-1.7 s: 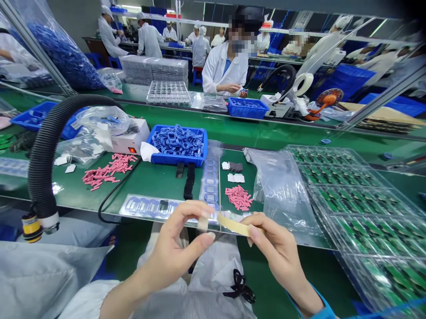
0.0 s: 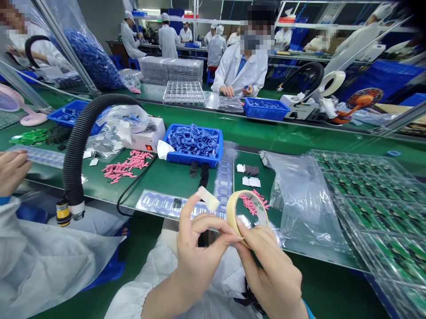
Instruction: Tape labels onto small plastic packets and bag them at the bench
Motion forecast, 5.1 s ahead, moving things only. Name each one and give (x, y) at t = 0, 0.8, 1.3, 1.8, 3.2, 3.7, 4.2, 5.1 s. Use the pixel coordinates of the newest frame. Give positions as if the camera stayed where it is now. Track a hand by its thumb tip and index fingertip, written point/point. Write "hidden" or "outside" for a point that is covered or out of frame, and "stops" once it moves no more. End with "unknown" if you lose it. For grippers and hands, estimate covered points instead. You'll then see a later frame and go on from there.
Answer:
masking tape roll: (247, 217) (230, 216) (228, 216) (219, 226) (217, 231) (233, 220) (238, 210) (222, 198)
piece of masking tape: (208, 198) (194, 210) (183, 212) (188, 203) (183, 198) (162, 199) (149, 200) (196, 198)
left hand: (237, 231)/(202, 197) (220, 232)/(190, 206) (216, 238)/(187, 209) (209, 230)/(201, 229) (202, 217)/(178, 198) (191, 217)/(159, 203) (175, 212)/(163, 204) (204, 215)/(195, 188)
right hand: (241, 240)/(234, 223) (227, 245)/(220, 228) (223, 235)/(216, 222) (220, 252)/(209, 232) (223, 245)/(215, 240) (228, 225)/(226, 229) (227, 220)/(225, 220) (216, 214)/(210, 215)

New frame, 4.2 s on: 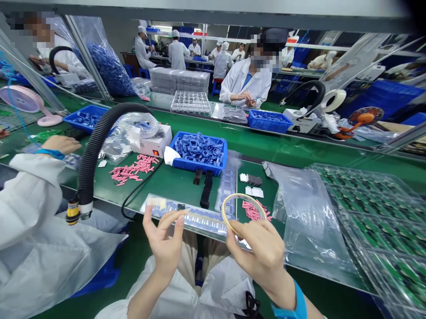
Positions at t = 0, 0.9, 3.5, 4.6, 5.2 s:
masking tape roll: (244, 217) (232, 204) (131, 171) (144, 167) (144, 167)
piece of masking tape: (157, 203) (204, 203) (130, 207) (241, 205) (284, 204)
piece of masking tape: hidden hidden (148, 226) (368, 235) (359, 246)
left hand: (181, 217)/(170, 207) (210, 220)/(204, 194) (138, 221)/(128, 209) (252, 239)/(229, 203) (299, 236)/(285, 202)
right hand: (232, 227)/(230, 227) (222, 221)/(216, 221) (147, 172)/(141, 172) (344, 265)/(378, 246) (333, 262)/(375, 259)

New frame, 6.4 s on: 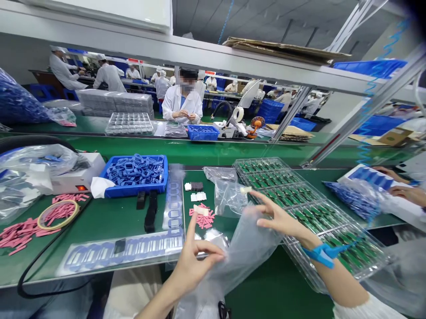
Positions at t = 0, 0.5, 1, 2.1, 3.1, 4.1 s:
piece of masking tape: (201, 211) (192, 212) (207, 210) (203, 201) (205, 206) (206, 207)
piece of masking tape: (246, 190) (247, 206) (241, 209) (232, 247) (226, 246) (218, 240)
large clear plastic bag: (233, 257) (241, 277) (245, 284) (240, 282) (232, 279) (228, 278)
left hand: (223, 251)/(190, 213) (216, 260)/(186, 214) (220, 252)/(199, 208) (224, 233)/(196, 200) (224, 242)/(197, 206) (217, 251)/(201, 201)
right hand: (257, 216)/(252, 189) (248, 256)/(253, 208) (242, 247)/(245, 211) (244, 244)/(240, 246) (236, 242)/(233, 244) (221, 244)/(223, 241)

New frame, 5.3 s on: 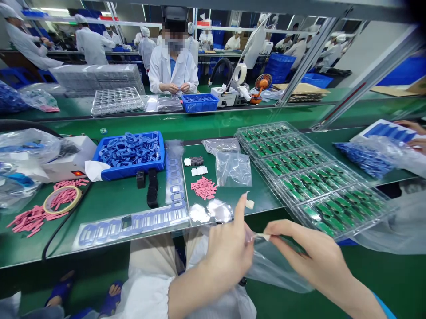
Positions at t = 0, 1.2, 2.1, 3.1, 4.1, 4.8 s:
piece of masking tape: (249, 202) (236, 193) (238, 194) (181, 258) (156, 269) hidden
piece of masking tape: (264, 237) (255, 212) hidden (229, 222) stops
large clear plastic bag: (274, 264) (262, 225) (261, 225) (230, 234) stops
crumpled clear plastic film: (210, 211) (210, 211) (210, 211) (200, 215) (190, 223) outside
left hand: (247, 242)/(243, 197) (246, 217)/(234, 190) (242, 219)/(236, 191) (183, 277)/(173, 258) (162, 288)/(146, 274) unknown
right hand: (274, 233)/(269, 237) (252, 213)/(253, 212) (241, 203)/(250, 194) (216, 214)/(223, 206) (202, 225)/(194, 210) outside

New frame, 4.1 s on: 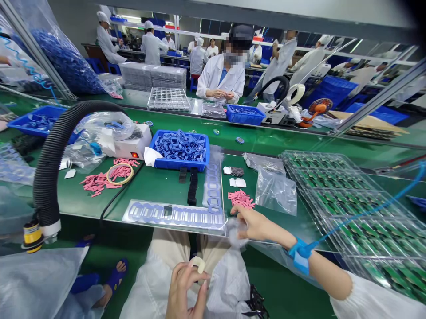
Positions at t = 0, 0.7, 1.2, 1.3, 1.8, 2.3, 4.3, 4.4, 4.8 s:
piece of masking tape: (198, 264) hidden hidden hidden (142, 274) (225, 217) (213, 215) (212, 220) (205, 247)
crumpled clear plastic film: (236, 232) (111, 176) outside outside hidden hidden hidden hidden hidden
long clear plastic film strip: (214, 179) (214, 179) (214, 179) (214, 179) (214, 179) (214, 179) (220, 40) (177, 54) (4, 49)
right hand: (240, 237)/(232, 219) (108, 186)/(126, 159) outside unknown

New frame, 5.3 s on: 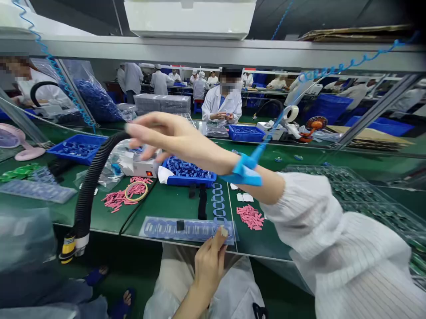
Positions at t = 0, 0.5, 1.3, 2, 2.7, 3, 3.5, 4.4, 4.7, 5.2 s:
piece of masking tape: (224, 232) (242, 231) outside (358, 267) (395, 261) (412, 263) (379, 266) (356, 262) (359, 261) (351, 260)
large clear plastic bag: (304, 283) (304, 283) (304, 283) (317, 285) (317, 277) (317, 275) (299, 269) (301, 273) (304, 273) (308, 274)
left hand: (219, 246)/(219, 228) (244, 254)/(235, 225) (311, 302)/(295, 268) (332, 284)/(338, 281) (340, 263)/(337, 262) (348, 263)/(341, 260) (362, 265)/(344, 256) (344, 261)/(345, 248) stops
right hand: (124, 132)/(127, 135) (297, 214)/(290, 214) outside (357, 286)/(369, 270) (391, 281)/(408, 265) (400, 281)/outside (394, 276)/(387, 267) (369, 267)/(357, 261) (369, 266)/(361, 261) (358, 260)/(353, 262)

